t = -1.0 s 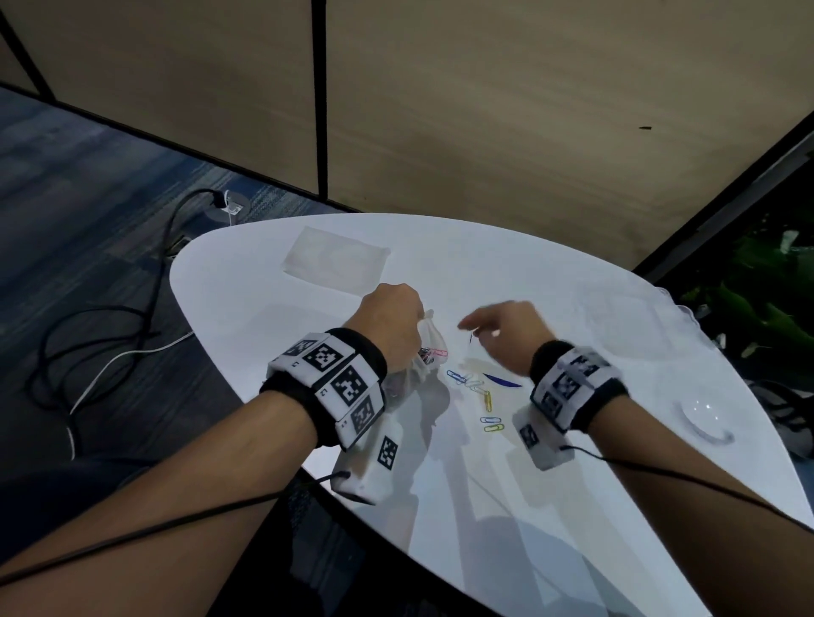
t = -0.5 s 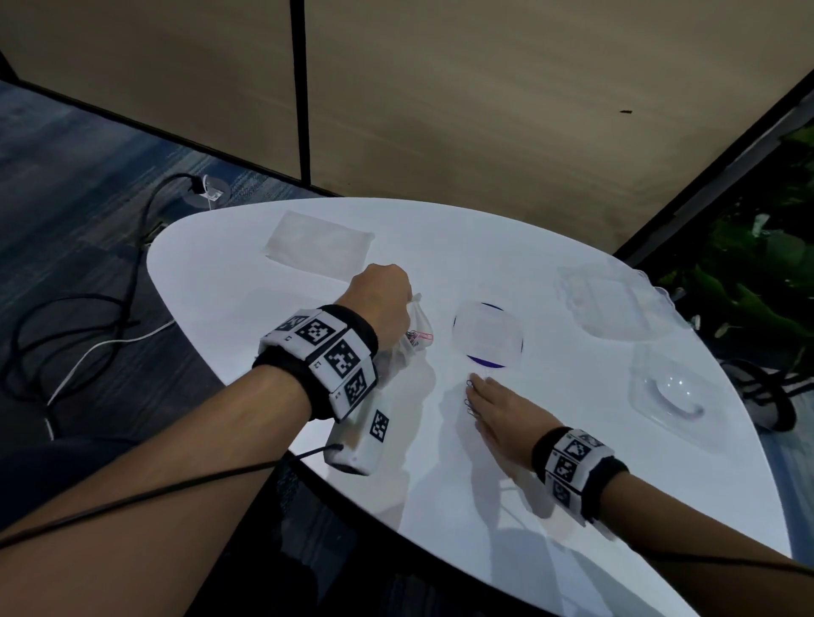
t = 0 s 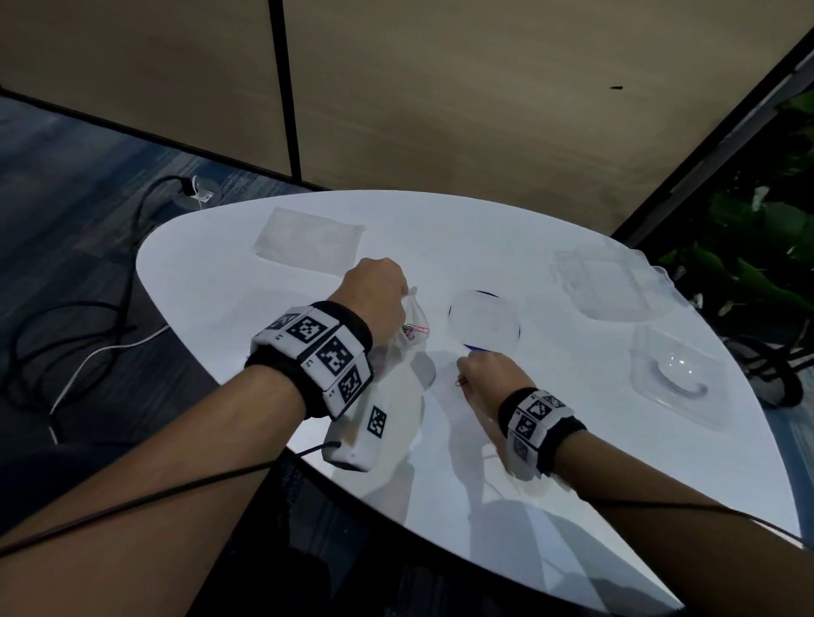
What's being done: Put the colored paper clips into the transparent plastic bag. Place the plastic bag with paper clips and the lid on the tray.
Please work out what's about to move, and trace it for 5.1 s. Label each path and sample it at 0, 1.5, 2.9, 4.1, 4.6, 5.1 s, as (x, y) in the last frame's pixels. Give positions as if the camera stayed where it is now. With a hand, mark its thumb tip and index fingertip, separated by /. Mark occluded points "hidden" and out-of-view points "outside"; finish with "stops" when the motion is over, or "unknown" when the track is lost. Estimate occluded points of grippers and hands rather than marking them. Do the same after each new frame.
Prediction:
clear plastic bag of colored paper clips: (404, 337) (388, 340) (400, 366) (451, 391) (472, 353) (472, 353)
bunch of colored paper clips: (460, 380) (462, 397) (411, 343) hidden hidden hidden
empty translucent plastic bag: (309, 240) (309, 240) (309, 240) (309, 240) (309, 240) (377, 260)
clear rectangular plastic tray: (610, 282) (610, 282) (610, 282) (610, 282) (610, 282) (579, 299)
left hand: (390, 295)/(403, 291) (379, 299)/(392, 294) (394, 311)/(414, 312) (449, 329)/(440, 337) (375, 283)/(376, 265) (387, 287)/(388, 284)
right hand: (473, 375)/(471, 375) (474, 395)/(487, 415) (414, 344)/(424, 337) (478, 350)/(483, 357) (554, 315)/(559, 306) (568, 329)/(560, 319)

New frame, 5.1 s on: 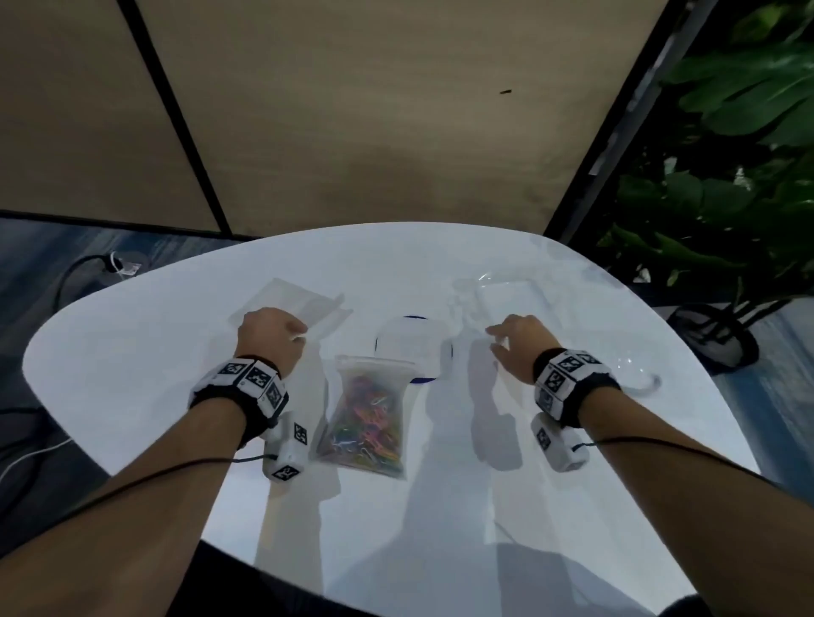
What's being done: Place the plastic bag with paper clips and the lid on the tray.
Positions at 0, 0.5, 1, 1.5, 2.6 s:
empty translucent plastic bag: (287, 308) (464, 363) (469, 383) (469, 383) hidden
clear rectangular plastic tray: (506, 305) (452, 376) stops
clear lid with round dome: (630, 373) (630, 373) (630, 373) (565, 277) (473, 370)
left hand: (299, 335)/(303, 331) (446, 363)/(460, 358) (441, 375)/(459, 344) (425, 361)/(434, 327) (434, 379)/(418, 368)
right hand: (496, 340)/(489, 329) (574, 366)/(557, 370) (601, 403)/(664, 383) (610, 319)/(613, 304) (522, 384)/(534, 374)

